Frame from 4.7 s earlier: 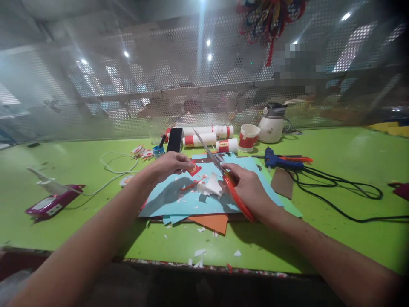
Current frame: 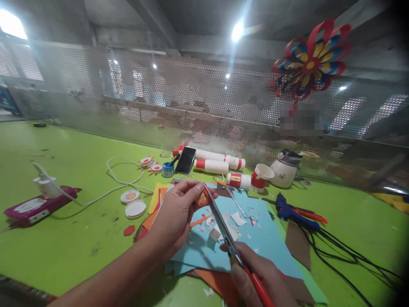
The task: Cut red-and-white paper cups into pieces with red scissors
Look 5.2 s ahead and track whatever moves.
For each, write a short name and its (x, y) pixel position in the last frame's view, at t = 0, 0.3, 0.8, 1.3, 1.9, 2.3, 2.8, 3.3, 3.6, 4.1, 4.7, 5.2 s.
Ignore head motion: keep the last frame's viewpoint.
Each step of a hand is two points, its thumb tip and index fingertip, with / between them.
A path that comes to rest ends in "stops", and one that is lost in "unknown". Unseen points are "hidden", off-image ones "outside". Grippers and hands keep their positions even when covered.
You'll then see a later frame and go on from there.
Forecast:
red-handled scissors: hidden (233, 248) (233, 249) (233, 250) (240, 236) (247, 222) (249, 219) (260, 214) (257, 222) (266, 221) (271, 228) (253, 237)
small red-and-white paper cup piece: (203, 198) (200, 192) (199, 191) (200, 188) (193, 184) (197, 194) (206, 194) (234, 222) (240, 244) (240, 232) (242, 232) (228, 182)
left hand: (206, 183)/(204, 186) (203, 181)/(200, 181) (201, 180)/(201, 182) (202, 179)/(201, 183) (197, 177)/(192, 176) (203, 187)/(201, 188) (211, 185)/(208, 188) (236, 227)/(236, 222) (248, 243)/(248, 239) (236, 220)/(237, 235) (244, 230)/(239, 236) (227, 184)/(222, 184)

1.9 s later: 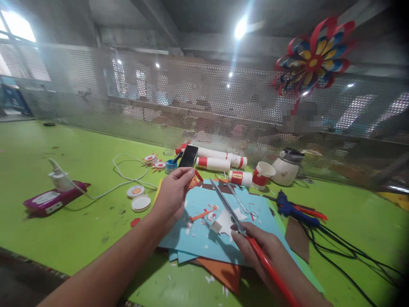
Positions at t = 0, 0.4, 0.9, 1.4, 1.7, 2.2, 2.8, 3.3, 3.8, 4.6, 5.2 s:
red-handled scissors: (240, 228) (247, 215) (249, 212) (259, 208) (256, 214) (264, 213) (269, 219) (251, 227) (247, 230) (246, 233) (256, 219)
small red-and-white paper cup piece: (196, 179) (199, 190) (208, 189) (234, 215) (239, 234) (240, 223) (241, 222) (229, 176) (230, 185) (229, 186) (230, 194)
left hand: (199, 172)/(195, 172) (205, 183)/(203, 184) (212, 180)/(210, 183) (236, 218)/(236, 215) (247, 233)/(247, 230) (236, 212)/(237, 226) (244, 221)/(238, 227) (227, 178)/(223, 178) (231, 186)/(229, 187) (229, 186)/(228, 188) (230, 191)/(229, 195)
right hand: (233, 233)/(231, 239) (241, 222)/(247, 237) (243, 221)/(250, 237) (248, 220)/(244, 206) (245, 231)/(240, 214) (252, 224)/(248, 207) (252, 229)/(252, 209) (258, 240)/(233, 226) (253, 242)/(231, 234) (251, 239)/(232, 234) (254, 223)/(240, 222)

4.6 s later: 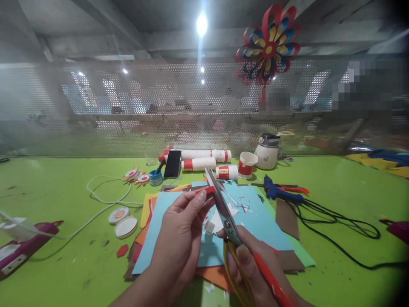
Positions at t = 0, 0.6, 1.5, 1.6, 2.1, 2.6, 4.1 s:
red-handled scissors: (232, 235) (238, 218) (231, 231) (230, 231) (230, 230) (233, 231) (252, 211)
small red-and-white paper cup piece: (206, 191) (209, 199) (210, 197) (211, 197) (211, 197) (211, 198) (229, 218)
left hand: (206, 192)/(206, 194) (208, 197)/(208, 201) (208, 196)/(209, 200) (209, 196)/(210, 200) (209, 197)/(210, 200) (209, 197)/(209, 199) (231, 218)/(234, 229)
right hand: (235, 242)/(220, 238) (235, 226)/(225, 224) (232, 241)/(216, 233) (233, 241)/(215, 231) (232, 240)/(215, 231) (233, 237)/(220, 238) (234, 226)/(233, 207)

